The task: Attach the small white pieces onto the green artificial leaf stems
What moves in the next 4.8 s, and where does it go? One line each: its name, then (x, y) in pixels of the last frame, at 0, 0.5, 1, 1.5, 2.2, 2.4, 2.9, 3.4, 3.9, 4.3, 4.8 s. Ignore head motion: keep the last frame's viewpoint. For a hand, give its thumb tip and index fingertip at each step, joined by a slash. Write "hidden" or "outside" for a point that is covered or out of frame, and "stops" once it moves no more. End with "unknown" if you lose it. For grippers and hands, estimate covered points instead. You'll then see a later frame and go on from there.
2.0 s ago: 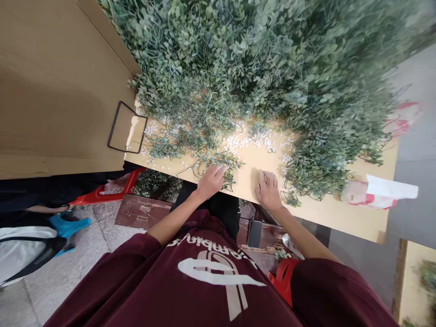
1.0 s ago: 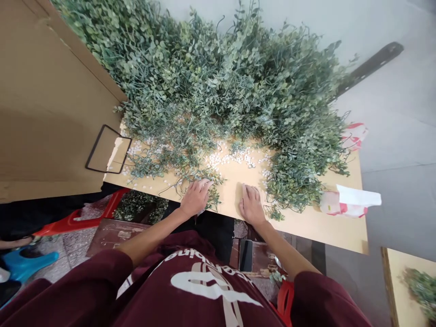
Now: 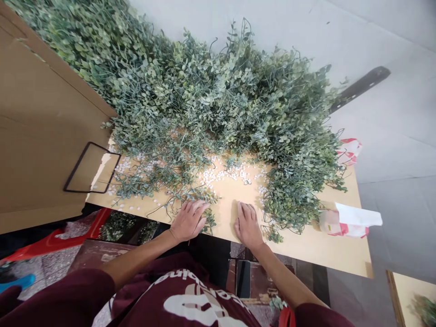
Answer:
green artificial leaf sprig: (208, 221) (208, 221) (208, 221) (208, 221) (208, 221) (208, 221) (208, 221) (215, 224) (225, 211) (256, 162) (254, 158)
small white plastic bud: hidden hidden hidden hidden hidden hidden hidden hidden (220, 174) (238, 164) (271, 147)
left hand: (203, 218)/(208, 205) (206, 222)/(209, 205) (207, 218)/(207, 208) (199, 216)/(207, 206) (185, 227)/(191, 222) (193, 235)/(195, 227) (199, 229)/(199, 227) (205, 227)/(205, 219) (219, 214)/(222, 210) (252, 161)/(265, 159) (248, 156)/(263, 149)
right hand: (238, 220)/(237, 202) (238, 219)/(237, 201) (238, 219)/(236, 202) (240, 220)/(237, 203) (244, 216)/(241, 203) (248, 215)/(247, 206) (258, 216)/(264, 208) (226, 199)/(225, 195) (220, 174)/(218, 174) (257, 154)/(256, 151) (274, 144)/(267, 150)

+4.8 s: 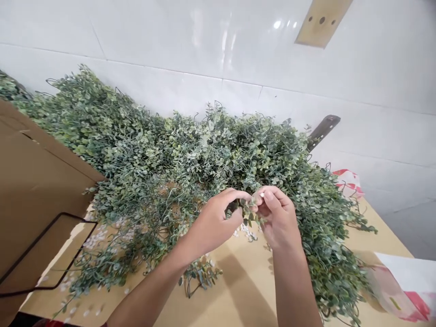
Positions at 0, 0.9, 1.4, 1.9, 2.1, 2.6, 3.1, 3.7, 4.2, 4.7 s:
green artificial leaf sprig: (248, 210) (240, 214) (239, 213) (239, 214) (237, 212) (232, 209) (230, 191) (218, 183) (222, 197) hidden
small white plastic bud: (262, 194) (262, 206) (258, 204) (255, 204) (250, 202) (242, 194) (238, 176) (214, 170) (235, 202) hidden
left hand: (240, 208)/(255, 197) (251, 208)/(250, 217) (251, 205)/(250, 213) (251, 204)/(247, 212) (248, 200)/(246, 209) (240, 198)/(242, 206) (222, 197)/(235, 176) (221, 179)/(222, 166) (223, 176)/(228, 174) unknown
right hand: (264, 192)/(259, 198) (261, 200)/(259, 208) (257, 196)/(254, 206) (255, 196)/(252, 205) (251, 197)/(249, 202) (246, 198)/(243, 195) (237, 202)/(238, 194) (243, 206)/(242, 208) (236, 208)/(234, 199) (233, 226)/(237, 231)

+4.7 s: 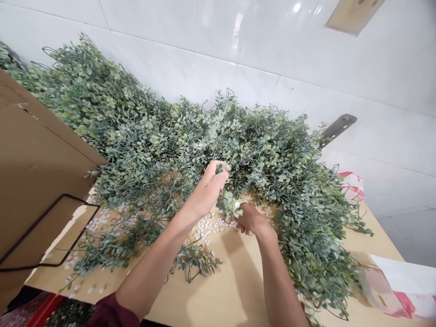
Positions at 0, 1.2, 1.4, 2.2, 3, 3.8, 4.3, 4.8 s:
green artificial leaf sprig: hidden (222, 236) (221, 239) (222, 240) (226, 239) (231, 239) (228, 236) (232, 237)
small white plastic bud: hidden (226, 260) (227, 263) (226, 264) (231, 260) (239, 261) (235, 257) (241, 258)
small white plastic bud: hidden (266, 198) (263, 202) (262, 204) (258, 200) (260, 199) (256, 198) (258, 195)
right hand: (235, 219)/(238, 224) (265, 202)/(265, 197) (262, 205)/(262, 201) (260, 206)/(259, 204) (258, 203)/(257, 200) (259, 204)/(258, 199) (255, 202)/(256, 200) (258, 199)/(258, 194)

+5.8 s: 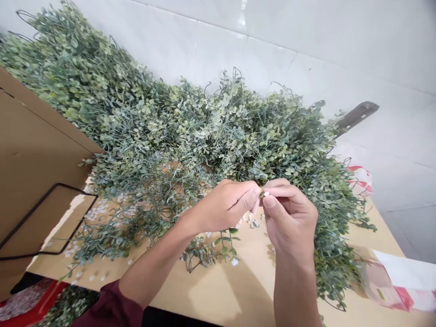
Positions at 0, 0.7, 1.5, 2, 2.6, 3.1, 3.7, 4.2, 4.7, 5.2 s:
green artificial leaf sprig: (228, 237) (233, 236) (233, 235) (229, 233) (232, 221) (224, 228) (223, 225) (216, 227) (218, 192) (207, 171)
small white plastic bud: (234, 262) (240, 261) (240, 259) (237, 254) (241, 238) (226, 252) (226, 246) (219, 248) (225, 208) (221, 172)
small white plastic bud: (266, 194) (266, 191) (264, 191) (261, 190) (253, 188) (255, 191) (250, 187) (247, 192) (217, 149) (185, 130)
left hand: (260, 191)/(249, 212) (261, 192)/(246, 209) (263, 192)/(246, 207) (262, 192)/(246, 207) (250, 189)/(243, 203) (253, 194)/(243, 208) (248, 190)/(240, 204) (245, 196)/(237, 209) (217, 151)/(220, 167) (192, 134)/(198, 141)
right hand: (264, 199)/(266, 193) (263, 195)/(265, 193) (263, 194)/(264, 193) (261, 193)/(260, 193) (256, 192)/(254, 188) (258, 193)/(256, 195) (254, 192)/(249, 189) (250, 196)/(247, 197) (220, 223)/(223, 224) (223, 211)/(224, 215)

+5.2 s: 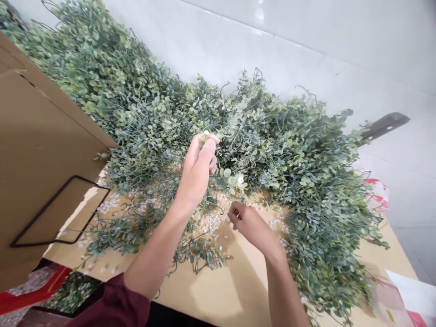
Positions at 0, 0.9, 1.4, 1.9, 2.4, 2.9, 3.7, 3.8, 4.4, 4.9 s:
green artificial leaf sprig: (225, 177) (283, 207) (283, 202) (265, 203) (267, 215) (265, 218) (250, 201) (250, 199) (246, 197) (248, 208)
small white plastic bud: (240, 180) (282, 207) (276, 192) (265, 200) (267, 212) (266, 218) (252, 202) (248, 200) (246, 198) (249, 209)
small white plastic bud: (206, 134) (288, 197) (285, 193) (274, 200) (277, 213) (275, 215) (254, 197) (251, 196) (249, 193) (250, 204)
small white plastic bud: hidden hidden (305, 214) (300, 214) (295, 217) (290, 221) (265, 196) (265, 196) (259, 195) (256, 205)
left hand: (213, 139)/(218, 146) (302, 233)/(301, 206) (302, 219)/(298, 205) (286, 206)/(285, 208) (290, 221)/(280, 233) (283, 224)/(274, 232) (258, 200)/(249, 210) (254, 199)/(246, 207) (250, 195)/(244, 203) (252, 206)/(243, 214)
right hand: (232, 215)/(233, 220) (305, 209)/(301, 199) (310, 216)/(306, 201) (302, 216)/(301, 214) (297, 218)/(295, 217) (292, 218)/(289, 223) (272, 200)/(264, 199) (272, 200)/(263, 198) (265, 198)/(255, 196) (261, 207)/(256, 210)

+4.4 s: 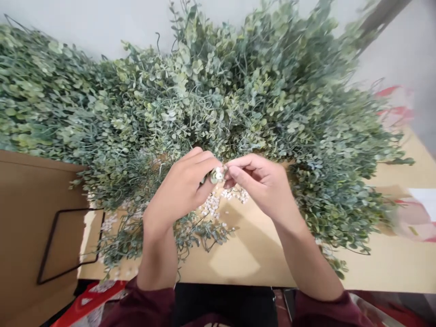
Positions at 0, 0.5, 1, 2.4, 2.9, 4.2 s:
green artificial leaf sprig: (215, 176) (217, 189) (157, 296) hidden hidden hidden
green artificial leaf sprig: (210, 233) (210, 233) (208, 240) (182, 259) (188, 299) outside
small white plastic bud: (218, 176) (220, 189) (149, 311) hidden hidden hidden
small white plastic bud: (220, 170) (220, 183) (160, 287) hidden hidden hidden
small white plastic bud: (227, 169) (225, 182) (181, 263) hidden hidden hidden
left hand: (220, 172)/(218, 183) (221, 184)/(217, 196) (176, 274)/(186, 281) (130, 305)/(123, 299) outside/(171, 285) outside
right hand: (232, 172)/(226, 171) (228, 184)/(230, 187) (219, 233)/(215, 229) (209, 238)/(222, 238) (207, 300)/(222, 290) (226, 224)/(225, 226)

